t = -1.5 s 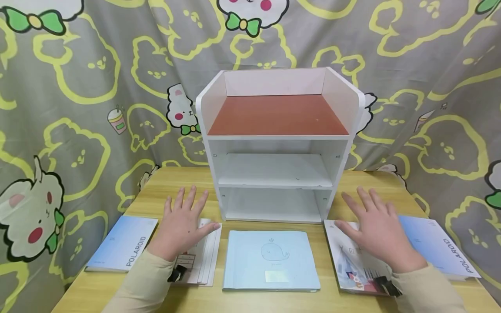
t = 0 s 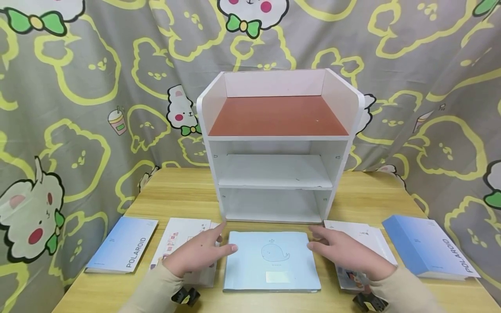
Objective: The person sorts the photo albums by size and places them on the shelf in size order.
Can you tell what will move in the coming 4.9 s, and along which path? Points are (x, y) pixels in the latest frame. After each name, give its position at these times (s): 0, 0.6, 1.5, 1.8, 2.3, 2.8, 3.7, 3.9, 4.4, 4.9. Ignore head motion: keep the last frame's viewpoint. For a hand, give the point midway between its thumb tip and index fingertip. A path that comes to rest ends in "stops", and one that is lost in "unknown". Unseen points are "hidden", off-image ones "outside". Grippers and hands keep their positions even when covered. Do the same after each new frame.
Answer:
light blue whale album stack: (271, 261) (270, 259) (265, 245) (266, 235) (273, 227) (275, 211) (275, 153) (276, 144) (278, 133) (279, 126)
left hand: (232, 235) (234, 245) (232, 233) (231, 226) (233, 229) (236, 227) (236, 177) (236, 169) (238, 156) (241, 143)
right hand: (308, 237) (300, 250) (301, 246) (303, 240) (310, 234) (316, 224) (318, 168) (316, 162) (304, 157) (308, 144)

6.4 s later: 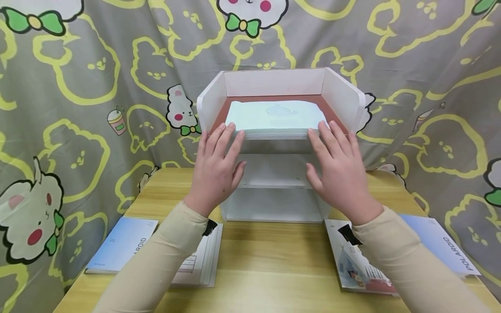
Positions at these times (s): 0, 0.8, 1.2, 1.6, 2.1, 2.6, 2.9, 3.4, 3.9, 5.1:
white album stack with living room illustration: (196, 261) (196, 261) (196, 261) (196, 261) (196, 261) (196, 261) (196, 261) (196, 261) (202, 237) (213, 240)
left hand: (243, 146) (245, 144) (245, 147) (243, 155) (233, 175) (214, 195) (193, 202) (172, 220) (176, 239) (182, 249)
right hand: (313, 147) (308, 143) (307, 144) (306, 147) (293, 170) (262, 203) (240, 218) (217, 236) (216, 243) (217, 248)

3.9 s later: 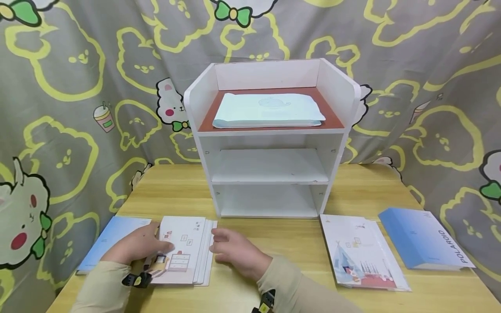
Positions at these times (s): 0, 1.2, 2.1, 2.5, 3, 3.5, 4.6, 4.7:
white album stack with living room illustration: (181, 250) (191, 253) (232, 258) (249, 262) (255, 260) (259, 263) (254, 235) (250, 232)
left hand: (169, 238) (175, 248) (221, 243) (245, 242) (247, 255) (242, 258) (242, 233) (240, 230)
right hand: (209, 242) (210, 247) (258, 246) (276, 253) (294, 247) (294, 251) (284, 229) (282, 226)

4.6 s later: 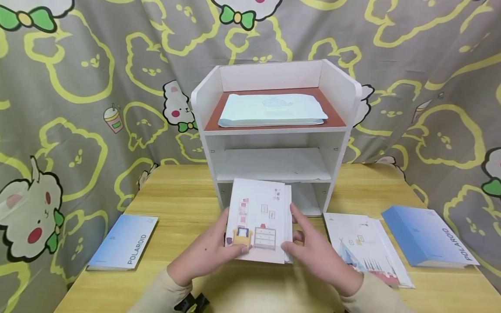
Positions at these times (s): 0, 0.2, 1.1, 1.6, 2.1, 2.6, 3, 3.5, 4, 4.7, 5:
white album stack with living room illustration: (259, 221) (257, 218) (245, 184) (243, 184) (244, 182) (243, 180) (242, 175) stops
left hand: (246, 229) (245, 226) (232, 194) (227, 189) (223, 185) (220, 182) (221, 182) (223, 186) (222, 193) (230, 219) (231, 217)
right hand: (287, 226) (286, 223) (269, 193) (258, 203) (259, 200) (259, 195) (259, 189) (264, 188) (269, 191) (262, 209) (262, 211)

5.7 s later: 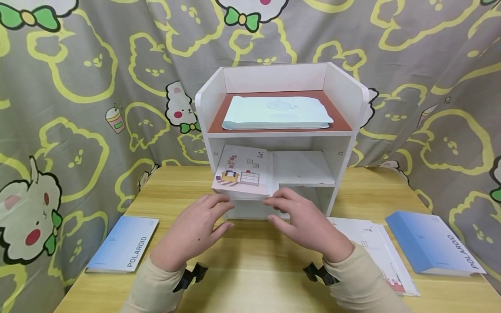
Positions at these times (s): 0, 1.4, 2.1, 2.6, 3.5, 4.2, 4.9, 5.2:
white album stack with living room illustration: (246, 171) (246, 161) stops
white album stack with tent illustration: (372, 254) (372, 254) (372, 254) (372, 254) (372, 254) (372, 254) (372, 254) (359, 255)
left hand: (234, 217) (236, 203) (236, 202) (237, 204) (251, 211) (266, 223) (274, 229) (276, 231)
right hand: (265, 212) (265, 207) (266, 207) (266, 208) (274, 208) (318, 214) (357, 226) (361, 242)

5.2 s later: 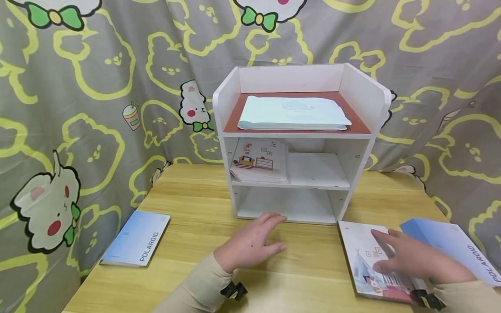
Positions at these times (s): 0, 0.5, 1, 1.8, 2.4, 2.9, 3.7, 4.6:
white album stack with tent illustration: (380, 262) (374, 260) (365, 262) (349, 259) (324, 258) (311, 254) (316, 250) (317, 254)
left hand: (288, 233) (290, 238) (325, 255) (327, 255) (298, 251) (283, 245) (284, 248) (283, 268)
right hand: (375, 248) (368, 251) (360, 251) (344, 250) (317, 249) (302, 247) (334, 240) (334, 262)

